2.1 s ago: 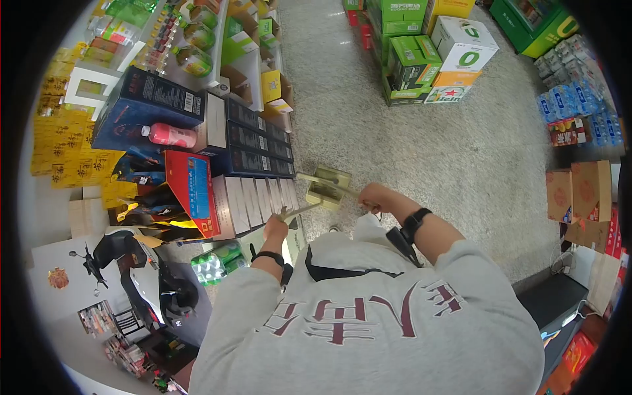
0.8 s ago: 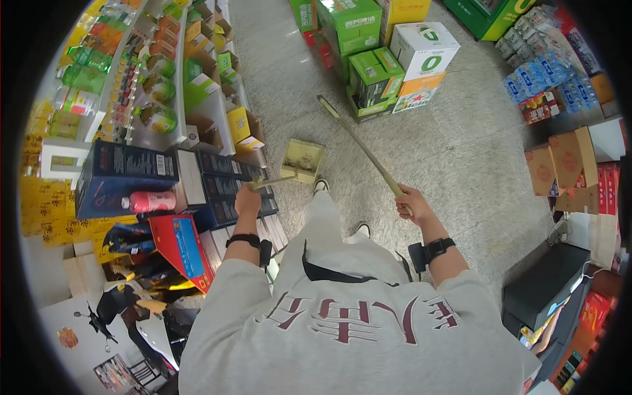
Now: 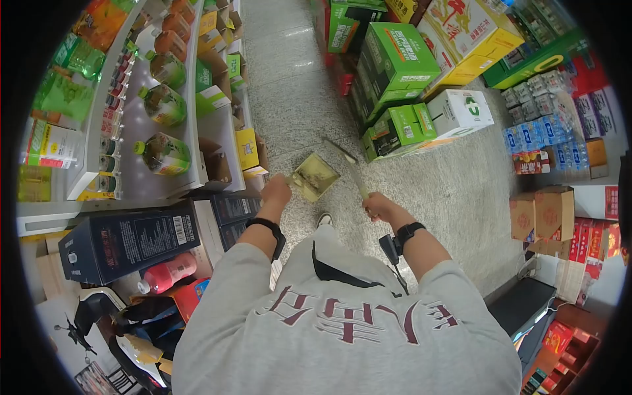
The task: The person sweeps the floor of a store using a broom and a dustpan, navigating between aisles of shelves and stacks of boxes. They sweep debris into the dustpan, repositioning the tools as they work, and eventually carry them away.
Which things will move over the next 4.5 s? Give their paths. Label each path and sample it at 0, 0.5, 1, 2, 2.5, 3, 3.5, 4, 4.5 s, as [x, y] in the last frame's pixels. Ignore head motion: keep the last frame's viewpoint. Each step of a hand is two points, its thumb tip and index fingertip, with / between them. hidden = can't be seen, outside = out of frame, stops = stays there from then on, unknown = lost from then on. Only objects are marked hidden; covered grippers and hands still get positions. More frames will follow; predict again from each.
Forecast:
long-handled green broom: [357, 173] [343, 155] [331, 160] [315, 98] [325, 99] [337, 97] [347, 52] [312, 32] [288, 44]
long-handled green dustpan: [314, 178] [302, 172] [298, 173] [293, 125] [295, 118] [302, 116] [305, 74] [284, 52] [259, 51]
left hand: [284, 184]/[283, 181] [284, 183]/[282, 180] [279, 191]/[281, 190] [281, 144]/[280, 144] [279, 144]/[277, 144] [280, 149]/[278, 146] [280, 95]/[279, 96] [271, 57]/[270, 59] [267, 57]/[266, 59]
right hand: [363, 206]/[363, 204] [370, 201]/[370, 199] [393, 184]/[389, 183] [354, 116]/[354, 116] [377, 110]/[374, 108] [392, 108]/[391, 111] [378, 80]/[374, 78] [334, 49]/[338, 50] [321, 52]/[323, 54]

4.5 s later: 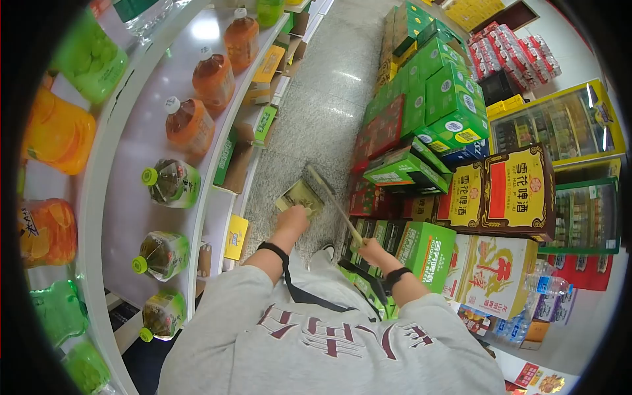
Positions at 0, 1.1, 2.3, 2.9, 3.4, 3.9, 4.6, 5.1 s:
long-handled green broom: [334, 201] [339, 171] [315, 168] [338, 170] [381, 133] [397, 123] [387, 89] [362, 91]
long-handled green dustpan: [299, 198] [292, 191] [274, 175] [287, 173] [325, 146] [363, 116] [352, 83] [341, 77]
left hand: [303, 219]/[301, 216] [283, 207]/[281, 204] [274, 188]/[270, 187] [278, 187]/[271, 186] [292, 159]/[289, 159] [328, 109]/[324, 111] [336, 76]/[332, 77] [325, 75]/[323, 76]
right hand: [360, 248]/[360, 243] [370, 219]/[368, 215] [342, 207]/[340, 199] [386, 212]/[380, 205] [399, 169]/[397, 169] [414, 160]/[409, 160] [399, 114]/[396, 118] [373, 115]/[371, 115]

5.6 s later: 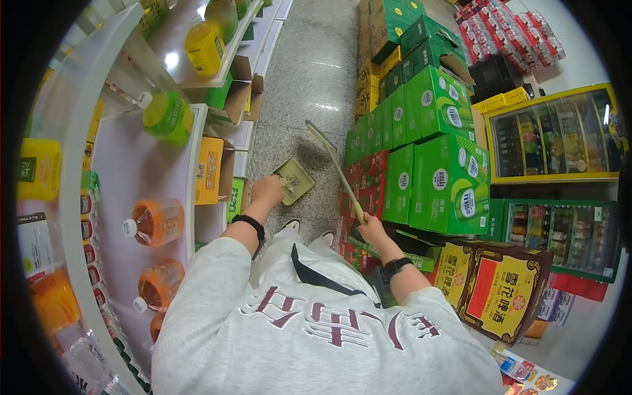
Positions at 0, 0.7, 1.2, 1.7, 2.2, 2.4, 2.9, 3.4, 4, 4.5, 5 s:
long-handled green broom: [339, 171] [331, 185] [333, 185] [325, 155] [296, 174] [296, 164] [299, 161] [357, 110] [376, 104] [336, 91] [343, 80]
long-handled green dustpan: [293, 181] [295, 181] [290, 183] [269, 175] [259, 166] [256, 164] [259, 165] [297, 127] [319, 93] [302, 80] [299, 77]
left hand: [279, 189]/[276, 185] [280, 189]/[277, 185] [275, 191]/[274, 186] [256, 186]/[255, 183] [256, 180]/[252, 176] [257, 179]/[253, 176] [259, 181]/[255, 178] [268, 141]/[267, 140] [287, 91]/[288, 90] [281, 76]/[282, 77] [281, 75]/[282, 75]
right hand: [361, 227]/[361, 218] [353, 231]/[352, 223] [369, 232]/[363, 221] [351, 195]/[350, 191] [331, 200]/[330, 195] [345, 198]/[343, 195] [346, 186]/[341, 182] [383, 152]/[380, 152] [386, 134]/[387, 134] [346, 121]/[347, 121] [364, 110]/[363, 111]

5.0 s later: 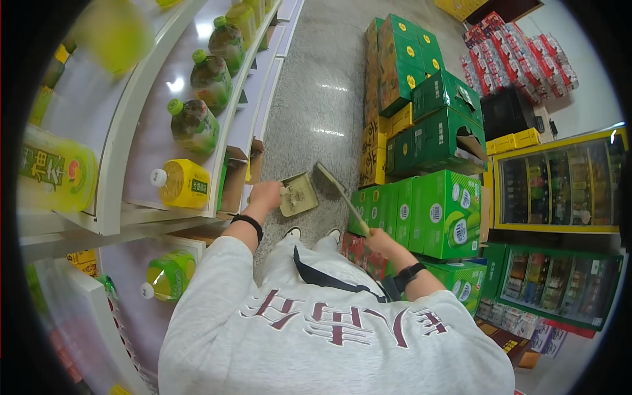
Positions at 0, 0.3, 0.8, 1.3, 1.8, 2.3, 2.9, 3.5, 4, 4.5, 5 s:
long-handled green broom: [347, 199] [334, 200] [327, 203] [333, 175] [315, 187] [324, 184] [304, 191] [330, 162] [387, 124] [390, 113] [366, 103]
long-handled green dustpan: [297, 195] [296, 196] [296, 198] [279, 201] [268, 205] [268, 203] [263, 200] [285, 178] [338, 119] [342, 98] [329, 82]
left hand: [277, 195]/[279, 192] [277, 195]/[279, 192] [276, 196]/[277, 192] [257, 223]/[256, 219] [246, 229]/[246, 226] [248, 228]/[247, 223] [248, 227]/[246, 222] [257, 202]/[255, 202] [305, 122]/[305, 122] [322, 88]/[323, 87] [312, 77]/[314, 76]
right hand: [366, 242]/[365, 239] [373, 238]/[370, 235] [366, 240]/[362, 237] [370, 222]/[367, 216] [340, 218]/[342, 217] [359, 226]/[358, 222] [347, 235]/[344, 228] [384, 185]/[388, 185] [391, 146]/[391, 148] [401, 131]/[399, 133] [389, 131]/[391, 132]

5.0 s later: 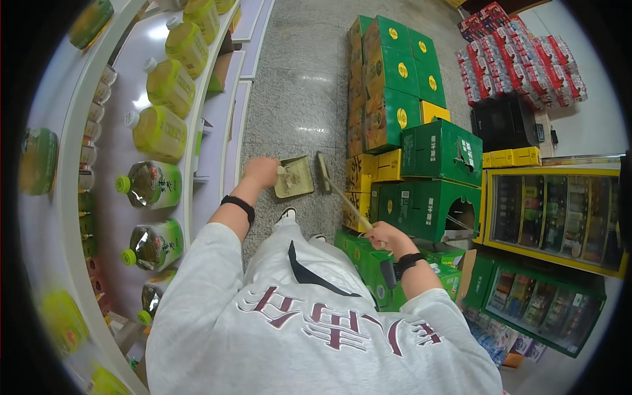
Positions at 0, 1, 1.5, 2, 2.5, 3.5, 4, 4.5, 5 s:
long-handled green broom: [342, 197] [344, 186] [318, 166] [297, 143] [284, 175] [288, 184] [342, 140] [391, 118] [385, 104]
long-handled green dustpan: [293, 178] [291, 173] [274, 175] [241, 187] [238, 181] [244, 182] [270, 162] [330, 105] [335, 81]
left hand: [270, 175]/[273, 170] [273, 174]/[275, 171] [256, 198]/[255, 194] [230, 216]/[229, 216] [232, 215]/[228, 211] [233, 214]/[228, 207] [233, 194]/[230, 197] [286, 105]/[285, 106] [298, 68]/[300, 67]
right hand: [366, 236]/[369, 237] [372, 242]/[371, 238] [364, 220]/[361, 215] [320, 175]/[319, 171] [343, 206]/[341, 204] [330, 214]/[329, 210] [379, 190]/[378, 188] [398, 153]/[400, 154] [389, 125]/[391, 127]

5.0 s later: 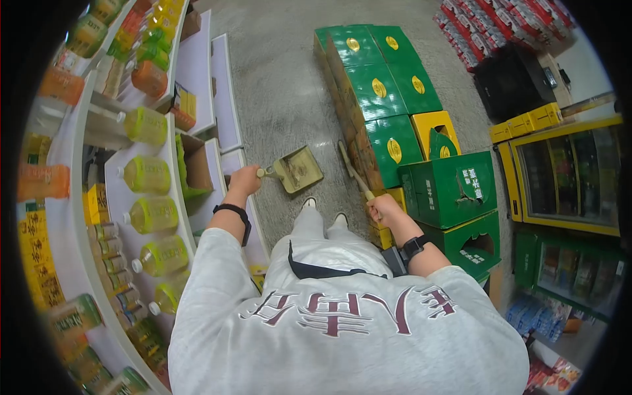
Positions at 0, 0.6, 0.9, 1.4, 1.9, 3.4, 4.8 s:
long-handled green broom: [357, 178] [309, 155] [311, 147] [309, 147] [279, 148] [254, 162] [331, 57]
long-handled green dustpan: [297, 170] [272, 157] [267, 157] [266, 157] [256, 157] [229, 178] [274, 75]
left hand: [255, 177]/[257, 173] [242, 160]/[245, 157] [243, 162]/[246, 157] [244, 162]/[246, 156] [234, 171]/[236, 169] [220, 203]/[219, 202] [225, 95]/[224, 96]
right hand: [368, 202]/[370, 203] [351, 179]/[353, 180] [341, 185]/[342, 185] [340, 185]/[341, 185] [328, 176]/[328, 175] [295, 169]/[297, 173] [353, 77]/[356, 79]

